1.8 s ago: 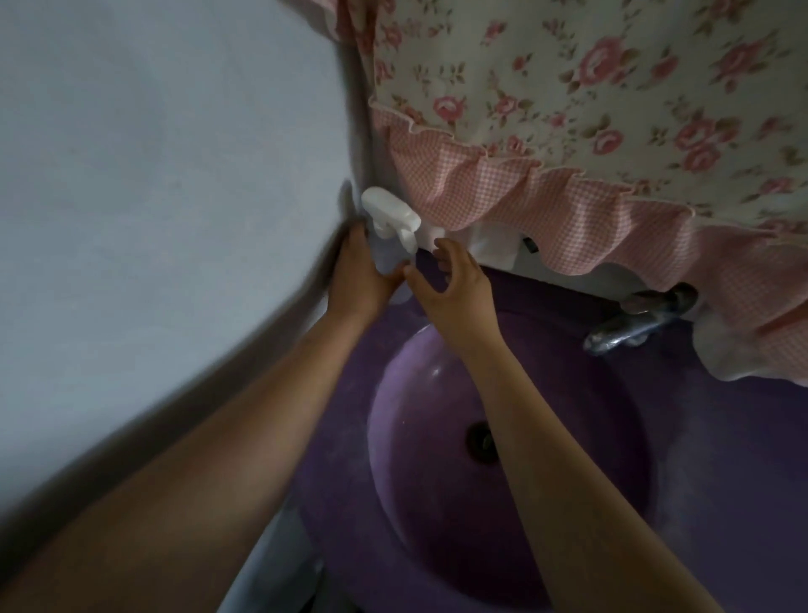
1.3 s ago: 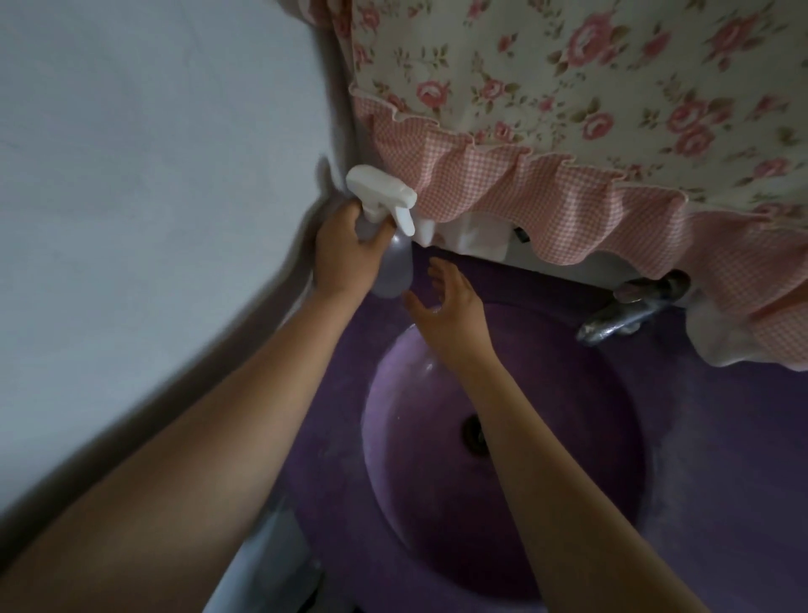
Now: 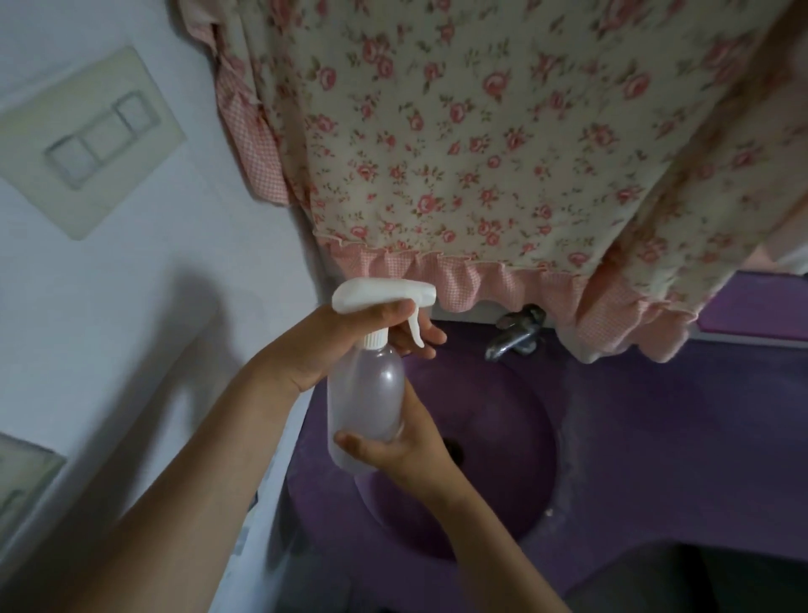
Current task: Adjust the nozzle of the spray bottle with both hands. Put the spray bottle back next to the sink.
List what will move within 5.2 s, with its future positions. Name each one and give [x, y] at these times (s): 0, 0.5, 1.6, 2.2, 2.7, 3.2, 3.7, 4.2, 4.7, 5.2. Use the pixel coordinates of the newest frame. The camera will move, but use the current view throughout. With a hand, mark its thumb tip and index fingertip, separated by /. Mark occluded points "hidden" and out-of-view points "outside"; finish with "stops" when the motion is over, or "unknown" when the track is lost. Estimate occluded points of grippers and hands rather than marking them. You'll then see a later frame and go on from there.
translucent spray bottle with white trigger: [367, 379] [386, 370] [356, 438] [332, 409] [323, 435] [306, 486] [285, 506] [351, 422] [368, 440] [355, 481]
left hand: [410, 304]/[429, 322] [444, 278]/[452, 305] [417, 352]/[424, 363] [356, 253]/[411, 285] [368, 247]/[444, 283] [329, 260]/[436, 303] [282, 248]/[408, 355] [414, 301]/[428, 311] [421, 362]/[417, 388] [409, 400]/[400, 420]
right hand: [337, 429]/[365, 364] [353, 418]/[376, 355] [323, 469]/[345, 414] [416, 364]/[409, 311] [396, 268]/[396, 258] [384, 289]/[392, 260] [411, 270]/[405, 227] [308, 455]/[357, 355] [331, 458]/[369, 416] [325, 494]/[335, 470]

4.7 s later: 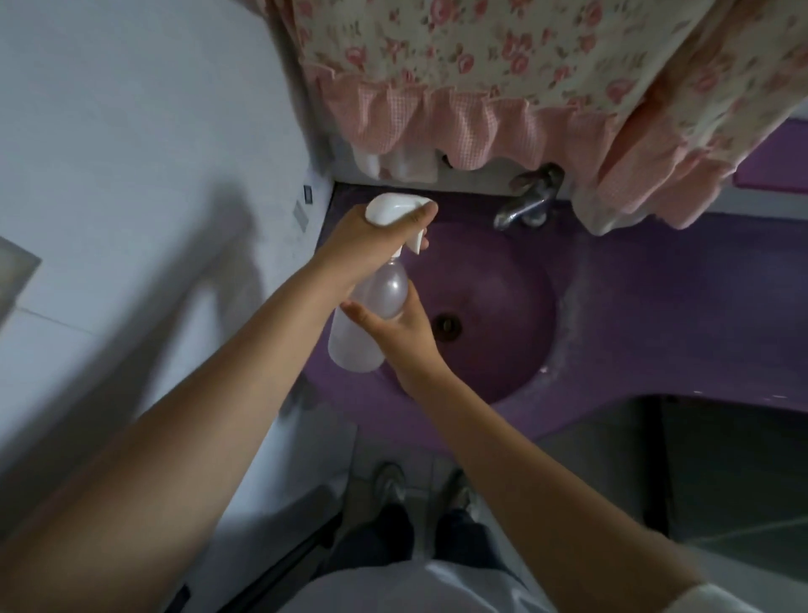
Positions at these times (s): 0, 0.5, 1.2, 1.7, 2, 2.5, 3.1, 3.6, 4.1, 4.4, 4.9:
translucent spray bottle with white trigger: [375, 286] [362, 329] [362, 314] [351, 243] [337, 206] [306, 186] [301, 244] [294, 251] [287, 263] [287, 231] [284, 274]
left hand: [434, 199]/[427, 234] [417, 252]/[406, 276] [414, 226]/[409, 244] [384, 87]/[412, 122] [351, 20]/[412, 57] unknown
right hand: [337, 303]/[374, 270] [331, 339]/[341, 318] [321, 325]/[350, 297] [304, 276]/[368, 216] [284, 261]/[352, 166] outside outside [388, 29]/[362, 31] [276, 347]/[296, 251] [260, 302]/[300, 229] [272, 327]/[290, 279]

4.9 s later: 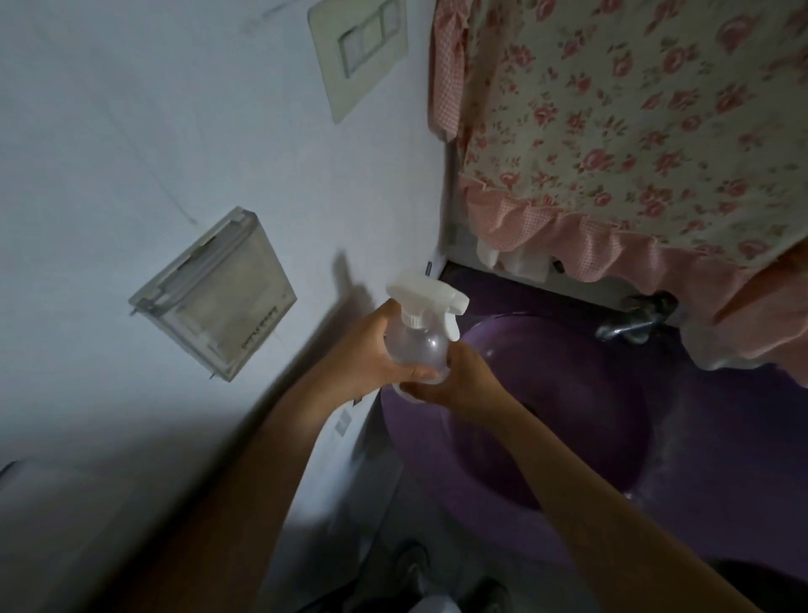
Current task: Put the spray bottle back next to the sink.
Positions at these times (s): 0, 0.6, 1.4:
translucent spray bottle with white trigger: [419, 339] [403, 372] [404, 385]
left hand: [437, 375]/[417, 318] [432, 389]/[397, 350] [422, 404]/[397, 368]
right hand: [400, 381]/[415, 342] [388, 400]/[412, 366] [400, 410]/[416, 375]

